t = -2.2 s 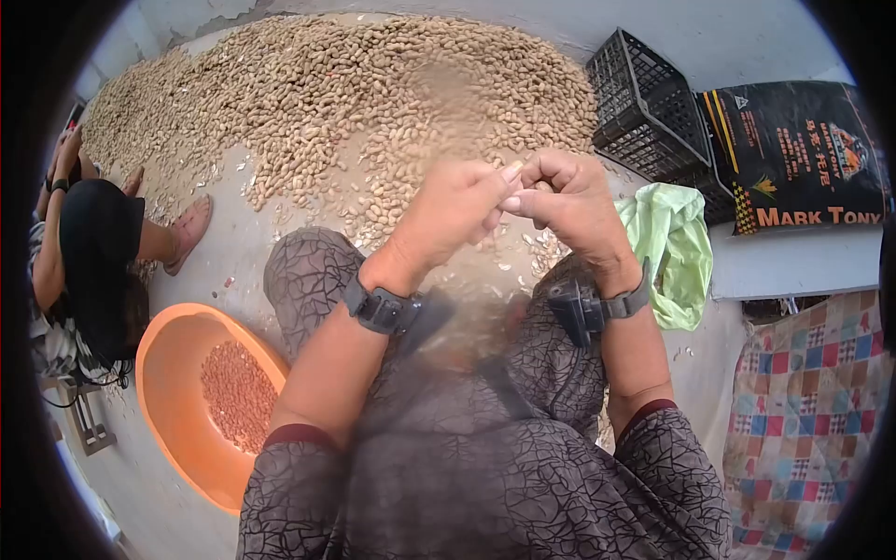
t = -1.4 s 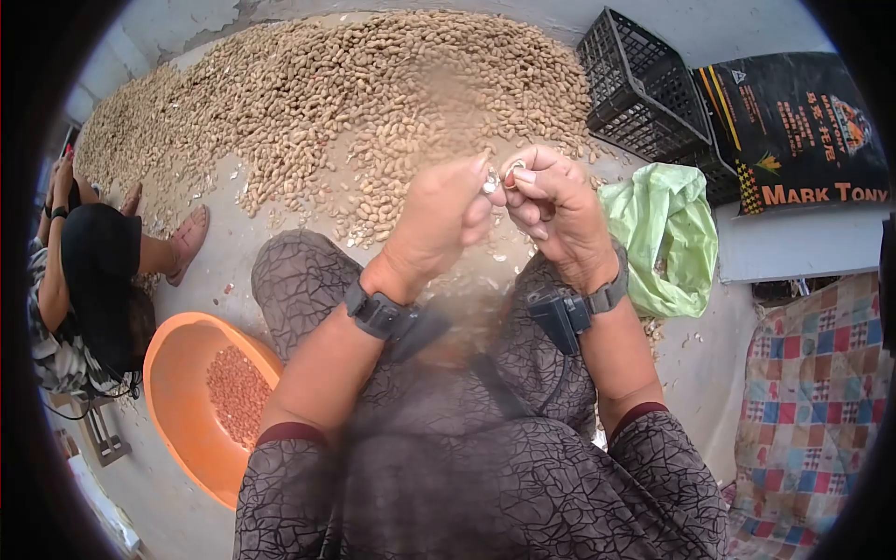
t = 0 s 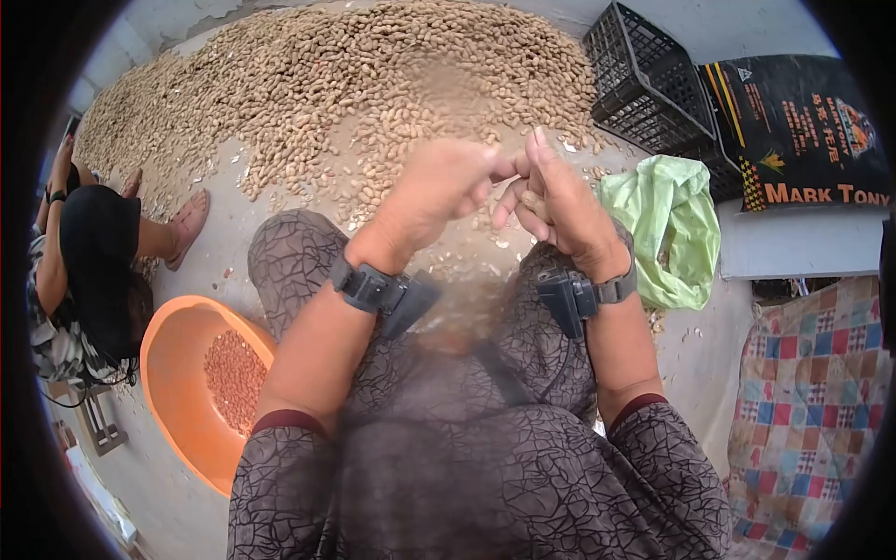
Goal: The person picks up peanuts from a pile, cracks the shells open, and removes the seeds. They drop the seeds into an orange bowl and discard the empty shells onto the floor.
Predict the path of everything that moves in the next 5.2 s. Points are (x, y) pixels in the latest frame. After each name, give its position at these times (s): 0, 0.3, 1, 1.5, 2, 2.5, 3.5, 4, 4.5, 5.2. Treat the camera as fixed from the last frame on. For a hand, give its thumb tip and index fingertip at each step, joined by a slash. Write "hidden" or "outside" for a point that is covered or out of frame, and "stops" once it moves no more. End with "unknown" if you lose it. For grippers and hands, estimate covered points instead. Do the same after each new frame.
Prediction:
peanut pod: (533, 204) (531, 201) (512, 175) (520, 171) (526, 161) (525, 165) (522, 150) (516, 133) (509, 137) (490, 142)
left hand: (491, 152)/(505, 165) (529, 191)/(535, 191) (504, 154)/(507, 179) (509, 169)/(526, 178) (518, 170)/(545, 159) (520, 187)/(549, 162) (520, 157)/(542, 144) (505, 144)/(528, 142) (505, 142)/(523, 130) (487, 139)/(504, 132)
right hand: (537, 133)/(493, 188) (536, 129)/(500, 176) (522, 168)/(521, 152) (533, 163)/(525, 144) (514, 165)/(490, 155) (525, 159)/(500, 154) (515, 154)/(488, 151) (514, 143)/(502, 159) (517, 130)/(511, 153) (502, 133)/(491, 155)

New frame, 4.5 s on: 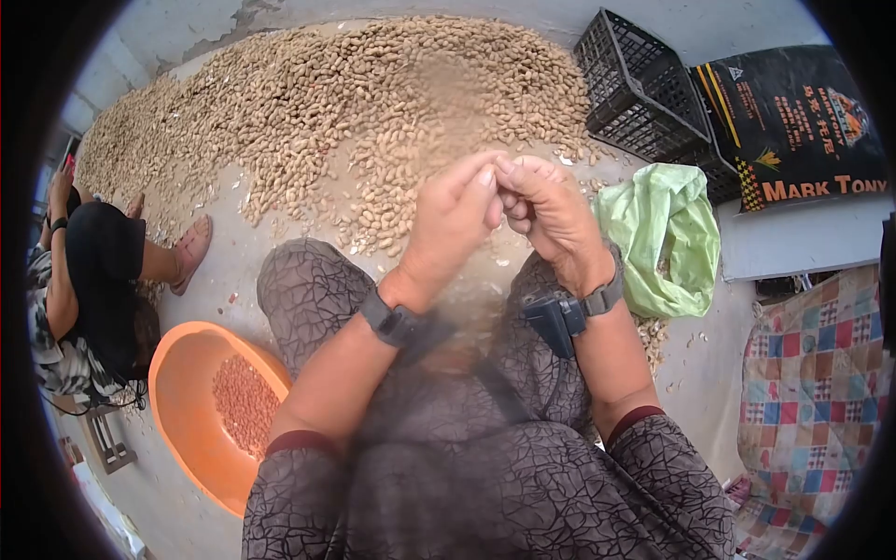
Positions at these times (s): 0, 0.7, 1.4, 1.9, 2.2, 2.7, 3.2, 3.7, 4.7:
peanut pod: (497, 167) (480, 171) (472, 165) (478, 185) (480, 207) (460, 233) hidden hidden hidden
left hand: (493, 171)/(512, 157) (476, 168)/(493, 159) (461, 158)/(473, 176) (468, 169)/(476, 187) (474, 200)/(481, 203) (456, 229)/(468, 238) (406, 223)/(410, 248) (401, 249)/(418, 249) (433, 247)/(440, 254)
right hand: (505, 159)/(499, 182) (490, 162)/(481, 184) (474, 182)/(479, 188) (489, 177)/(489, 186) (489, 190)/(482, 196) (470, 205)/(470, 209) (423, 225)/(422, 223) (417, 245)/(427, 242) (445, 241)/(444, 242)

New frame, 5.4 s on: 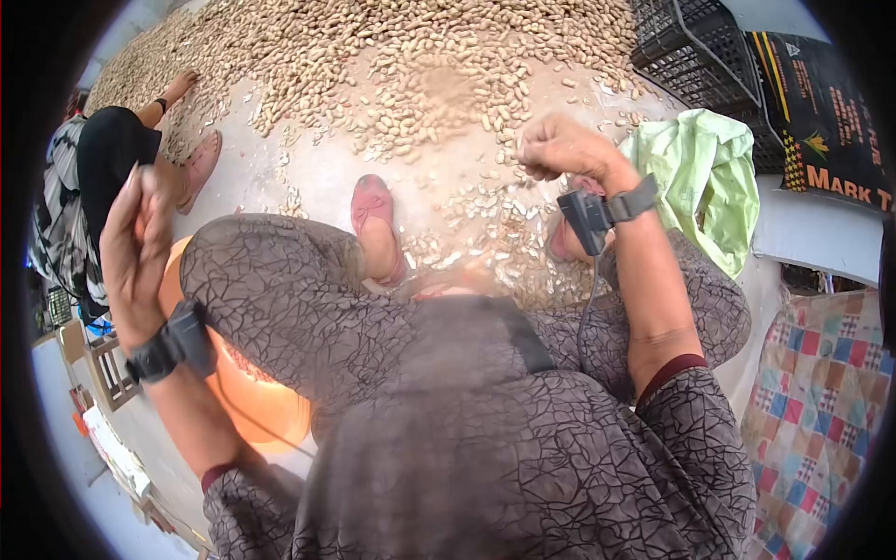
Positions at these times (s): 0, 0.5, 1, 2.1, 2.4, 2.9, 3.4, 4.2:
handful of peanut pods: hidden hidden hidden (526, 146) (499, 143) (510, 139) (508, 146) (494, 62)
left hand: (137, 171)/(148, 192) (175, 277)/(180, 273) (299, 16)/(324, 35) (432, 50)/(423, 72) (435, 51)/(425, 70) (429, 62)/(421, 69) (438, 66)/(426, 69) (426, 31)/(427, 35)
right hand: (519, 153)/(528, 165) (534, 159)/(545, 150) (500, 155)/(518, 141) (535, 141)/(523, 137) (493, 129)/(491, 140) (516, 130)/(505, 131) (503, 142)/(505, 145) (494, 45)/(480, 43)

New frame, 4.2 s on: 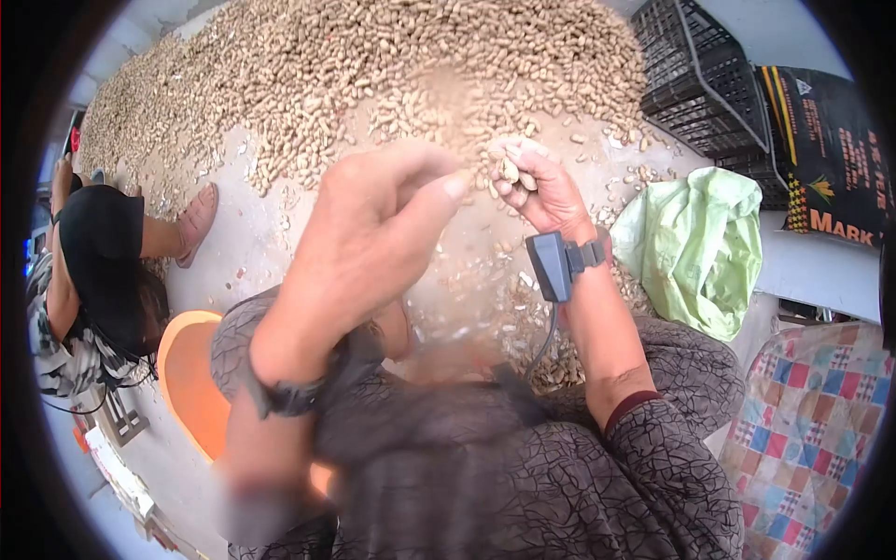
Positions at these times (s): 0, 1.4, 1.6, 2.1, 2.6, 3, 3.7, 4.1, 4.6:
handful of peanut pods: (515, 172) (593, 265) (608, 269) (667, 241) (675, 240) (674, 255) (634, 256) (625, 250) (654, 251)
peanut pod: hidden (576, 206) (587, 210) (656, 195) (659, 197) (660, 220) hidden hidden hidden
peanut pod: hidden hidden hidden hidden hidden hidden (616, 226) (608, 211) (630, 209)
left hand: (449, 192)/(448, 182) (566, 198)/(565, 201) (590, 187)/(579, 199) (647, 192)/(647, 186) (648, 185)/(655, 178) (653, 216)/(657, 201) (611, 226)/(609, 226) (590, 205)/(591, 209) (613, 206)/(615, 203)
right hand: (515, 150)/(499, 145) (597, 208)/(573, 208) (613, 216)/(594, 218) (681, 196)/(666, 187) (693, 203)/(667, 174) (690, 211)/(662, 188) (641, 202)/(631, 214) (629, 207)/(616, 209) (662, 201)/(645, 207)

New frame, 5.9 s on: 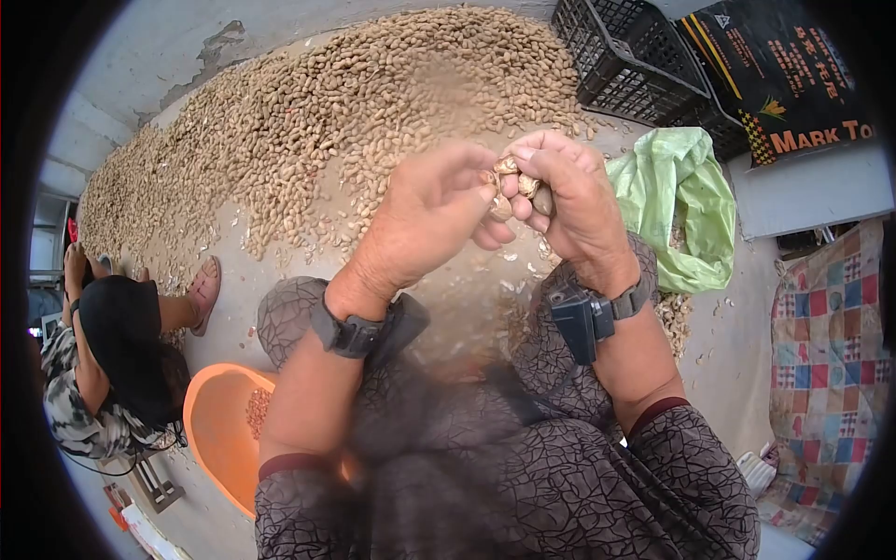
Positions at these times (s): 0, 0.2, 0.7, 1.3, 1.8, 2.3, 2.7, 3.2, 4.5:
handful of peanut pods: (536, 193) (541, 190) (527, 206) (539, 209) (532, 204) (522, 207) (527, 218) (519, 226) (513, 242)
peanut pod: hidden hidden hidden hidden hidden (489, 169) (500, 173) (484, 184) (468, 194)
left hand: (489, 189)/(503, 169) (486, 178)/(498, 164) (475, 160)/(488, 152) (457, 167)/(476, 160) (477, 180)/(486, 159) (485, 168)/(488, 174) (492, 173)/(495, 177) (469, 165)/(482, 180) (456, 189)/(469, 170)
right hand: (524, 150)/(512, 157) (530, 148)/(519, 155) (512, 162)/(496, 173) (524, 178)/(516, 173) (522, 172)/(506, 163) (510, 148)/(496, 173) (509, 167)/(503, 175) (495, 184)/(499, 197) (482, 195)/(478, 201)

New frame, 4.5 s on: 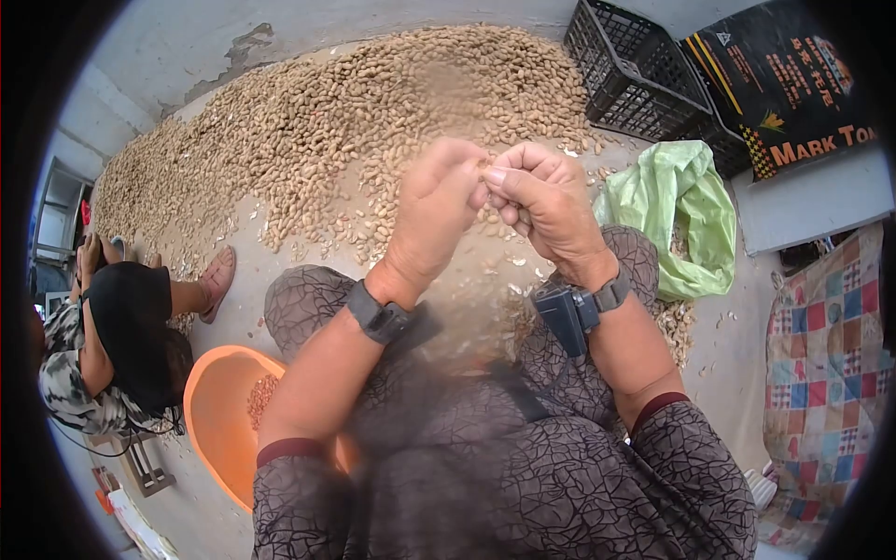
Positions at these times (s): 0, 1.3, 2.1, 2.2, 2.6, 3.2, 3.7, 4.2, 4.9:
handful of peanut pods: (521, 211) hidden hidden hidden (543, 224) hidden hidden hidden hidden
peanut pod: hidden hidden (525, 208) (518, 207) (501, 182) (472, 183) (476, 198) hidden hidden
peanut pod: hidden hidden hidden hidden hidden hidden hidden (535, 215) (495, 197)
left hand: (475, 167)/(486, 153) (473, 168)/(491, 180) (510, 219)/(515, 190) (508, 221)/(512, 194) (485, 187)/(492, 205) (447, 182)/(469, 187) (453, 186)/(477, 188) (487, 246)/(478, 261) (480, 194)/(483, 198)
right hand: (496, 171)/(492, 177) (505, 172)/(506, 177) (515, 165)/(501, 193) (509, 164)/(498, 195) (525, 152)/(503, 194) (487, 166)/(478, 176) (496, 172)/(483, 181) (505, 149)/(492, 202) (490, 142)/(471, 190)

